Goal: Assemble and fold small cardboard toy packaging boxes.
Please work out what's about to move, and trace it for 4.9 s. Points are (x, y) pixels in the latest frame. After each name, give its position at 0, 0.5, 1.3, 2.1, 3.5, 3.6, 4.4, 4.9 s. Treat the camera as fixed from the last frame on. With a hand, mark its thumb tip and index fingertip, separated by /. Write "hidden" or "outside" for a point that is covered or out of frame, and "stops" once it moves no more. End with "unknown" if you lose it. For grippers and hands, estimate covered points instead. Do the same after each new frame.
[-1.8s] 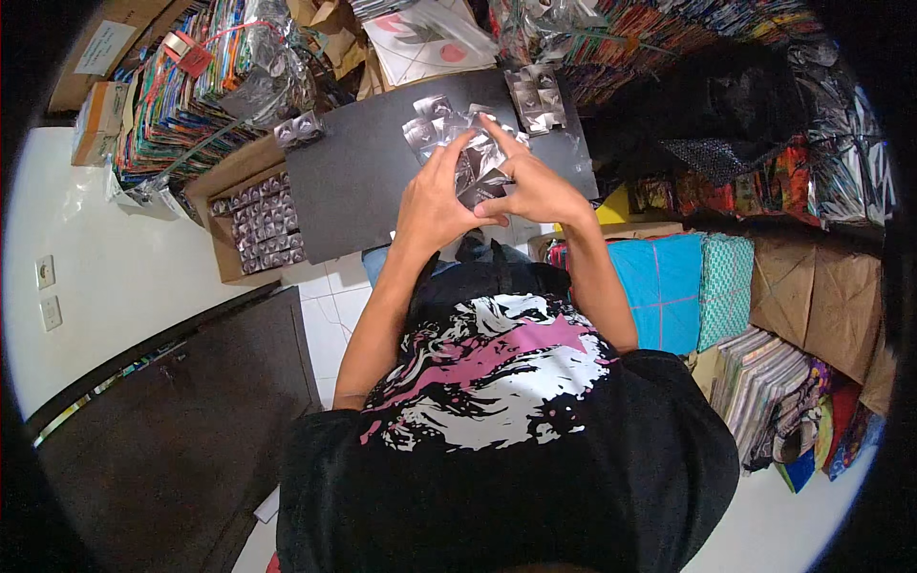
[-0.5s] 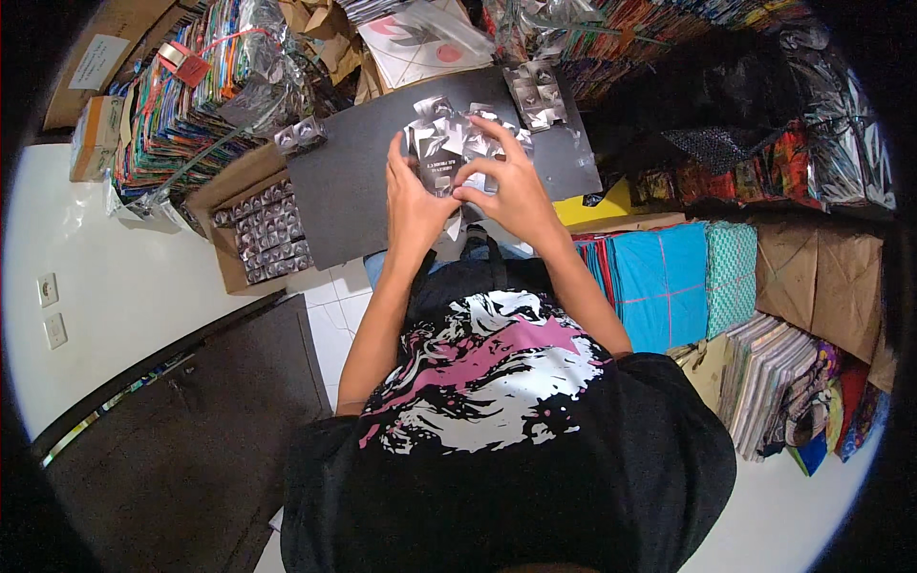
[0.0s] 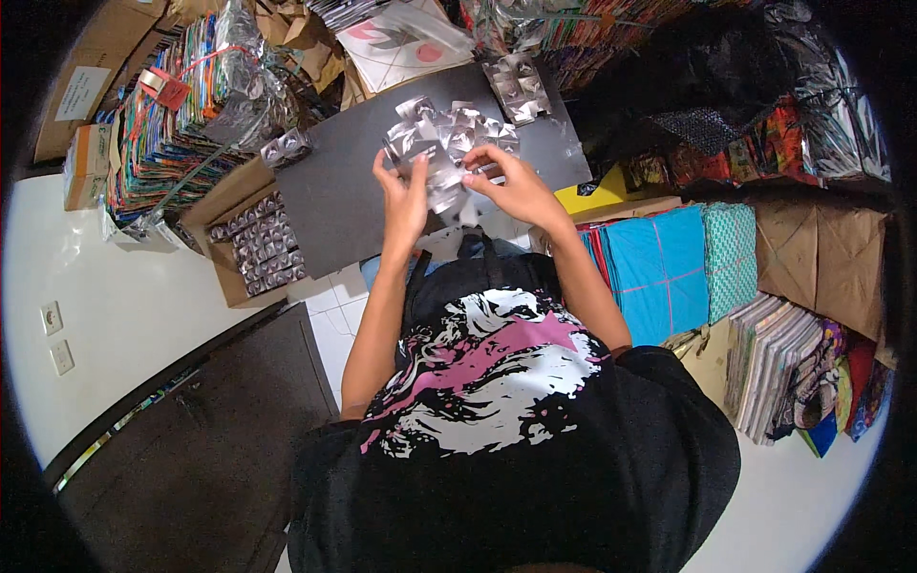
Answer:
small purple-gray printed cardboard box: (434, 172) (458, 151) (466, 148) (463, 173) (468, 157) (466, 158) (462, 181) (470, 181)
left hand: (422, 155)/(385, 154) (469, 175)/(424, 137) (490, 186)/(449, 138) (485, 205)/(439, 154) (484, 194)/(456, 152) (481, 193)/(455, 153) (493, 223)/(466, 193) (485, 208)/(452, 162)
right hand: (462, 181)/(466, 162) (487, 166)/(500, 114) (476, 177)/(495, 100) (483, 176)/(486, 165) (475, 172)/(480, 159) (474, 173)/(477, 157) (485, 184)/(486, 175) (487, 169)/(485, 156)

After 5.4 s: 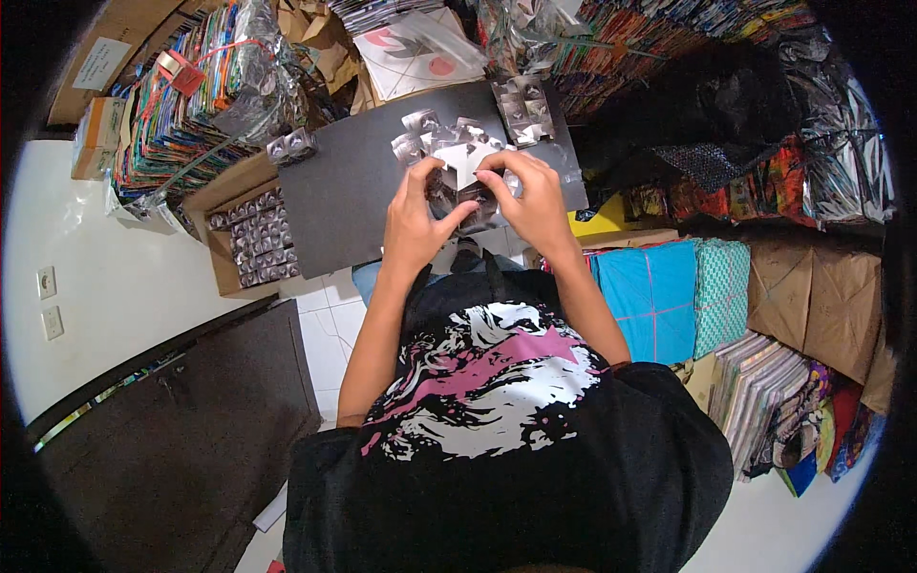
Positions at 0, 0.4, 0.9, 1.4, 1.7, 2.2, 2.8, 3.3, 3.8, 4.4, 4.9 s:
small purple-gray printed cardboard box: (457, 182) (464, 183) (459, 178) (463, 176) (463, 175) (470, 167) (457, 190) (458, 181) (461, 168) stops
left hand: (470, 203)/(438, 163) (472, 217)/(441, 172) (465, 206)/(443, 162) (462, 195)/(447, 187) (462, 196)/(446, 188) (485, 211)/(436, 144) (476, 198)/(457, 162) (492, 206)/(461, 139) (477, 196)/(449, 146) (470, 199)/(444, 149) (466, 206)/(447, 156)
right hand: (483, 176)/(488, 170) (473, 186)/(473, 174) (472, 200)/(473, 187) (474, 196)/(482, 188) (482, 186)/(490, 180) (481, 179)/(484, 172) (482, 189)/(470, 174) (486, 200)/(483, 191) (485, 191)/(490, 180) (480, 198)/(478, 184) (477, 197)/(487, 177)

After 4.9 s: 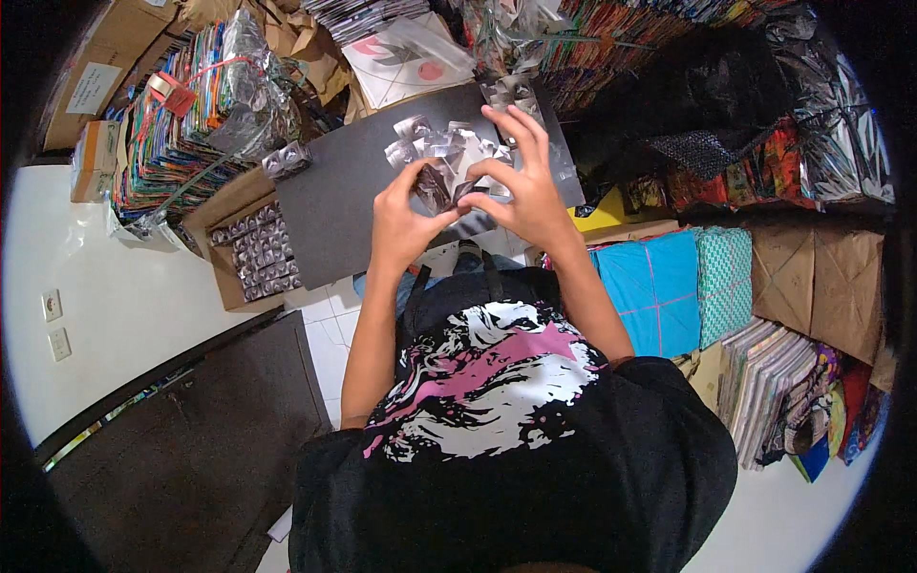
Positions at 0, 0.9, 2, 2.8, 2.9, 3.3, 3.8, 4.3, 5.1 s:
small purple-gray printed cardboard box: (449, 179) (459, 200) (451, 192) (453, 177) (455, 171) (451, 180) (464, 194) (459, 186) (465, 196)
left hand: (458, 210)/(436, 162) (467, 225)/(455, 173) (460, 224)/(441, 177) (462, 209)/(419, 153) (461, 198)/(406, 151) (467, 207)/(417, 162) (478, 222)/(452, 175) (480, 208)/(447, 173) (477, 218)/(464, 187)
right hand: (467, 201)/(475, 181) (485, 194)/(475, 166) (479, 182)/(470, 159) (469, 205)/(458, 179) (468, 193)/(460, 162) (486, 177)/(475, 139) (491, 190)/(485, 176) (486, 190)/(487, 180) (481, 192)/(492, 188)

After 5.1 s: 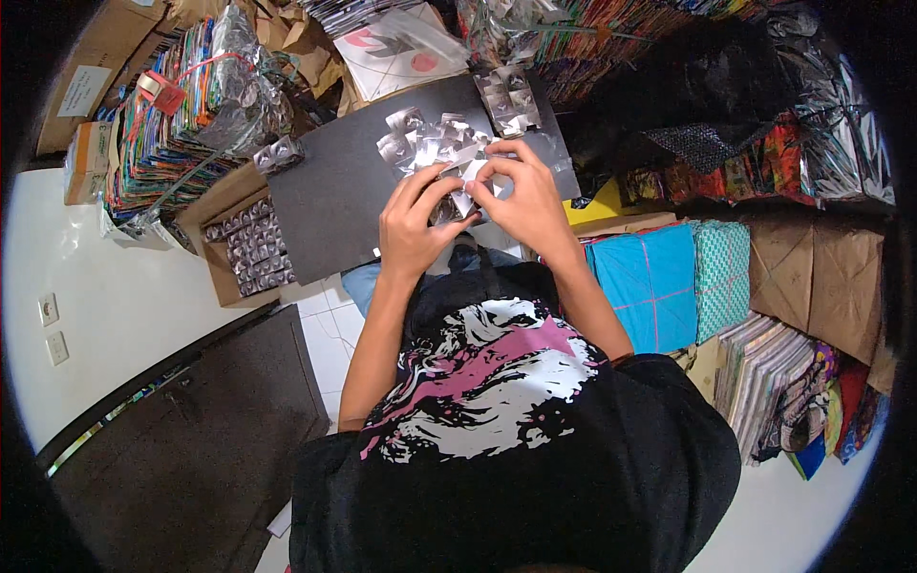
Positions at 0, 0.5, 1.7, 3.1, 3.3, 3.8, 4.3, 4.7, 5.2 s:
small purple-gray printed cardboard box: (457, 191) (457, 193) (458, 214) (423, 201) (419, 200) (432, 200) (439, 197) (442, 196) (426, 177)
left hand: (469, 213)/(455, 182) (471, 215)/(457, 184) (480, 229)/(462, 189) (380, 181)/(412, 174) (370, 183)/(398, 182) (389, 184)/(411, 183) (396, 186)/(407, 171) (402, 176)/(406, 160) (439, 206)/(399, 159)
right hand: (473, 187)/(485, 182) (479, 185)/(478, 181) (486, 196)/(481, 186) (465, 200)/(448, 189) (462, 211)/(442, 194) (451, 222)/(435, 212) (454, 226)/(437, 215) (455, 228)/(435, 218) (482, 189)/(476, 153)

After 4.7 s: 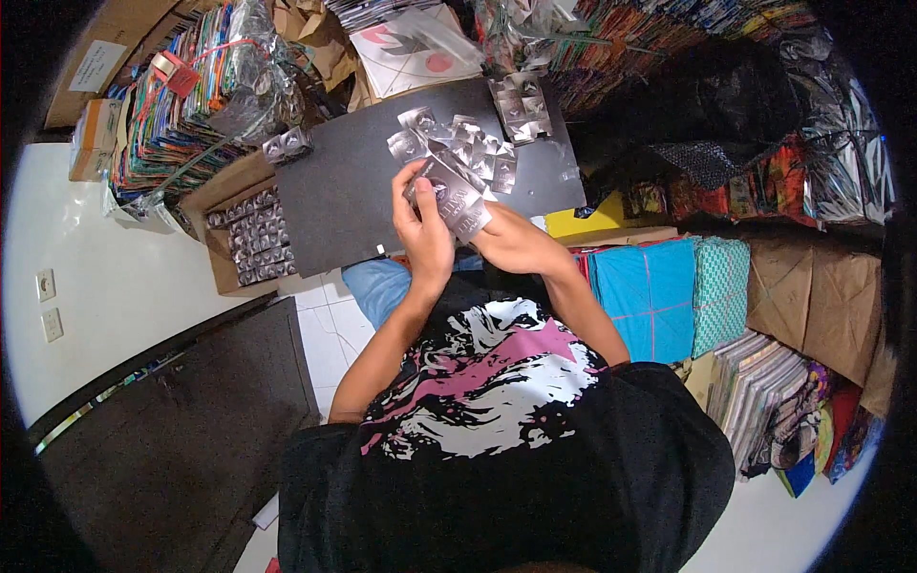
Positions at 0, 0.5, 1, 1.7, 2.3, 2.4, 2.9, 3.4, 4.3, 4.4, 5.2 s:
small purple-gray printed cardboard box: (453, 196) (440, 177) (455, 211) (456, 216) (455, 213) (458, 209) (464, 212) (469, 210) (446, 206) (447, 205) (458, 200)
left hand: (415, 174)/(419, 159) (451, 206)/(413, 157) (469, 235)/(434, 169) (476, 241)/(444, 175) (475, 238)/(444, 171) (476, 239)/(444, 171) (477, 244)/(456, 174) (480, 238)/(468, 179) (399, 183)/(418, 170) (399, 184)/(417, 167) (425, 177)/(430, 157)
right hand: (464, 229)/(445, 218) (495, 192)/(491, 156) (485, 205)/(477, 178) (499, 217)/(486, 199) (495, 215)/(479, 193) (493, 211)/(481, 161) (483, 210)/(459, 169) (480, 196)/(461, 181) (472, 228)/(468, 221) stops

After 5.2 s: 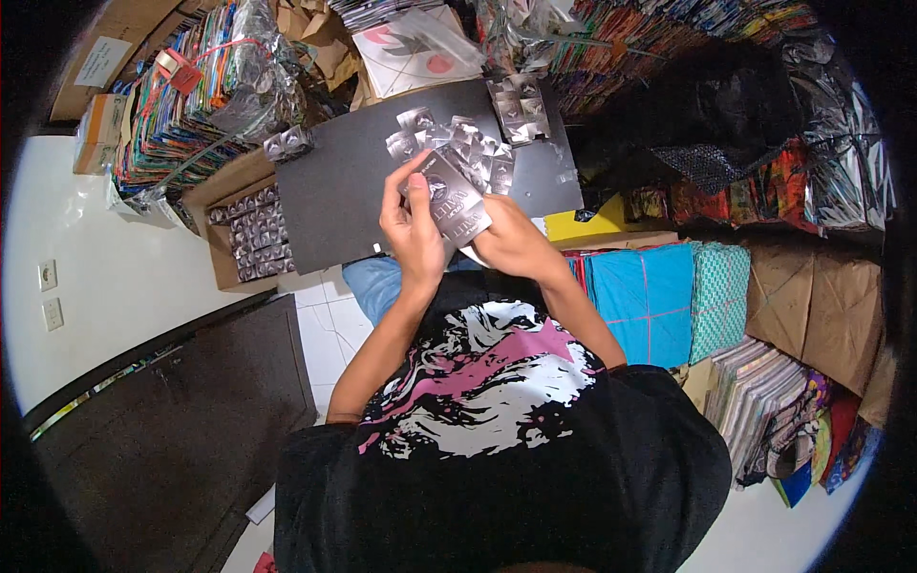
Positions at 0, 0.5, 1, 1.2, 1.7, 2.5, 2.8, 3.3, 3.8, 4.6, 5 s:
small purple-gray printed cardboard box: (451, 198) (433, 196) (444, 211) (449, 218) (447, 217) (439, 201) (425, 194) (432, 193) (426, 186) (443, 192) (442, 199)
left hand: (418, 174)/(424, 155) (398, 176)/(424, 172) (419, 197)/(430, 162) (439, 210)/(441, 174) (436, 207)/(439, 178) (433, 200)/(421, 167) (423, 191)/(410, 166) (442, 189)/(424, 165) (434, 190)/(404, 157) (444, 211)/(420, 167) (445, 226)/(426, 173)
right hand: (471, 225)/(461, 218) (490, 212)/(473, 196) (458, 225)/(447, 173) (449, 223)/(436, 183) (456, 219)/(429, 190) (460, 225)/(467, 207) (490, 222)/(487, 214) (455, 242)/(443, 232) (458, 204)/(457, 211) (458, 189)/(474, 169) (459, 191)/(468, 169)

